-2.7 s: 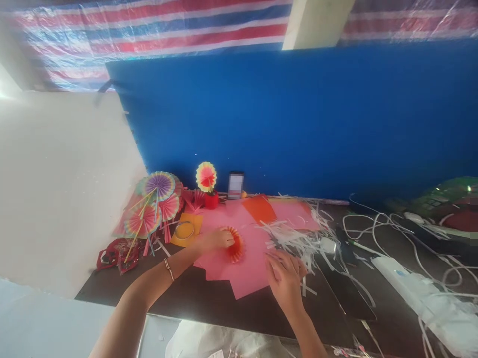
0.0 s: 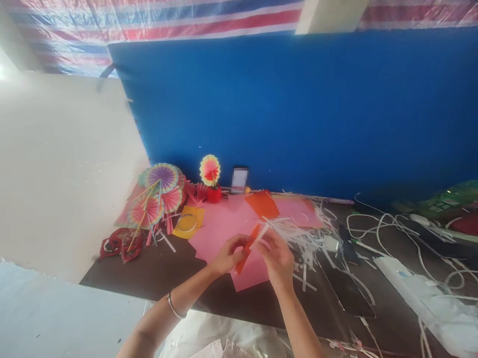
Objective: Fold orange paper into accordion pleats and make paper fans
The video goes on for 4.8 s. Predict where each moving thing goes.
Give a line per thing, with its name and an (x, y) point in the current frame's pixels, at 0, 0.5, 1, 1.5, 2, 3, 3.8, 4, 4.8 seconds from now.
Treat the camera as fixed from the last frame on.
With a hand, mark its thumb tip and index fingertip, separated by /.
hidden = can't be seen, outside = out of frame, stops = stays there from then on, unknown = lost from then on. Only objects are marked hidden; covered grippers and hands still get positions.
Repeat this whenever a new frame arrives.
orange pleated paper fan: (248, 249) (249, 249) (249, 252) (251, 250) (252, 256) (249, 266) (247, 267) (245, 267) (242, 249)
white strip of double-sided tape: (261, 234) (259, 237) (257, 239) (257, 244) (257, 246) (256, 249) (254, 249) (254, 249) (249, 238)
right hand: (258, 242)/(263, 228) (257, 244)/(262, 229) (254, 246)/(260, 233) (264, 239)/(266, 239) (263, 238)/(265, 236) (261, 240)/(262, 239) (257, 240)/(266, 228) (260, 238)/(266, 230) (264, 240)/(263, 233)

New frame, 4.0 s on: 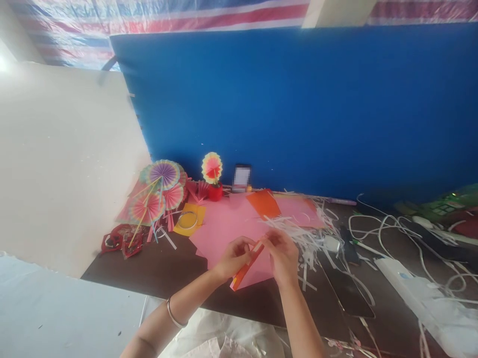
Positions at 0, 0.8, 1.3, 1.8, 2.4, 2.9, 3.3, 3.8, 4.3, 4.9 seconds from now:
orange pleated paper fan: (246, 266) (243, 248) (244, 247) (243, 248) (242, 249) (242, 251) (242, 252) (242, 252) (241, 250) (244, 253)
white strip of double-sided tape: (255, 248) (250, 237) (250, 229) (246, 228) (246, 229) (245, 231) (246, 232) (247, 232) (245, 231) (250, 242)
left hand: (256, 253)/(255, 248) (246, 251)/(246, 237) (244, 247)/(244, 236) (245, 245)/(243, 240) (242, 247)/(240, 241) (244, 249)/(239, 242) (245, 250)/(237, 242) (244, 250)/(238, 241) (243, 249)/(237, 244) (242, 253)/(241, 249)
right hand: (262, 237)/(268, 229) (265, 239)/(265, 232) (251, 248)/(244, 245) (250, 248)/(242, 245) (250, 252)/(240, 245) (250, 253)/(240, 249) (248, 256)/(241, 249) (252, 256)/(241, 251) (249, 250)/(243, 247) (261, 241)/(260, 233)

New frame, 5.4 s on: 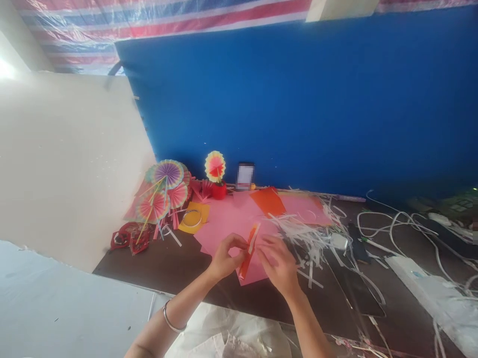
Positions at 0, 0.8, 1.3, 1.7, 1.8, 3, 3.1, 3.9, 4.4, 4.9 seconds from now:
orange pleated paper fan: (249, 250) (243, 233) (241, 215) (240, 217) stops
white strip of double-sided tape: (253, 240) (247, 220) (245, 217) (243, 214) (243, 215) (244, 216) (245, 215) hidden hidden (243, 216)
left hand: (244, 251)/(246, 246) (244, 234)/(244, 232) (244, 225)/(243, 222) (245, 226)/(241, 225) (245, 226)/(240, 225) (244, 225)/(242, 224) (244, 226)/(242, 224) (242, 230)/(244, 230) (242, 229)/(242, 226) (241, 226)/(240, 225)
right hand: (259, 247)/(256, 245) (251, 236)/(243, 234) (249, 225)/(245, 225) stops

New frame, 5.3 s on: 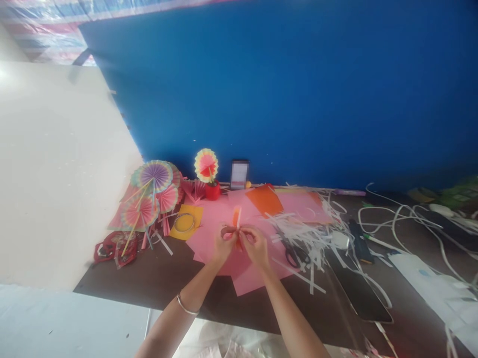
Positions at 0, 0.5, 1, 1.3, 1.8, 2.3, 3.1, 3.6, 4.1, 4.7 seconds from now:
left hand: (236, 232)/(235, 230) (237, 232)/(237, 229) (237, 235)/(236, 231) (237, 234)/(235, 231) (240, 233)/(236, 230) (238, 232)/(236, 231) (237, 236)/(238, 238) (237, 240)/(236, 237) (229, 231)/(225, 229) (226, 228)/(228, 226)
right hand: (242, 231)/(240, 231) (242, 236)/(238, 233) (243, 235)/(238, 235) (243, 235)/(239, 233) (245, 230)/(241, 232) (243, 234)/(241, 231) (243, 235)/(240, 232) (260, 228)/(259, 226) unknown

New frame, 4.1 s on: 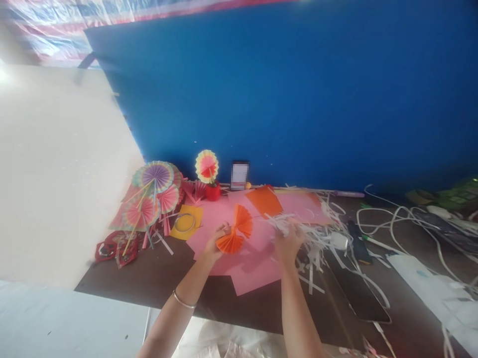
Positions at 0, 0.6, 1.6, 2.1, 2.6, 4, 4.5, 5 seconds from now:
orange pleated paper fan: (235, 232) (235, 232) (238, 235) (241, 237) (242, 233) (225, 241) (221, 243) (219, 247)
left hand: (229, 231)/(226, 229) (226, 228)/(228, 227) (234, 236)/(235, 232) (231, 229)/(234, 231) unknown

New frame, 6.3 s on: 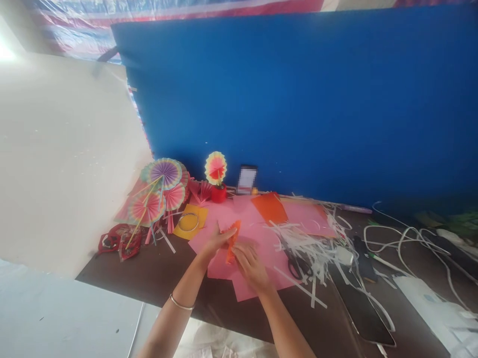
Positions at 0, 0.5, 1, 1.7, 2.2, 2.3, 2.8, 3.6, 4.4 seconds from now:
orange pleated paper fan: (233, 242) (229, 238) (234, 245) (233, 247) (232, 248) (233, 248) (235, 245) (231, 255) (233, 244)
left hand: (235, 229)/(225, 219) (230, 226)/(226, 218) (236, 233)/(236, 235) (239, 238)/(239, 241) (237, 233)/(237, 234) (237, 232)/(237, 234) (235, 231)/(235, 228) (240, 235)/(238, 233) (233, 232)/(234, 224)
right hand: (238, 257)/(229, 249) (242, 254)/(230, 246) (242, 249)/(236, 239) (242, 252)/(233, 248) (238, 251)/(234, 249) (238, 250)/(234, 249) (239, 249)/(237, 250) (238, 256)/(231, 250) (242, 248)/(237, 248)

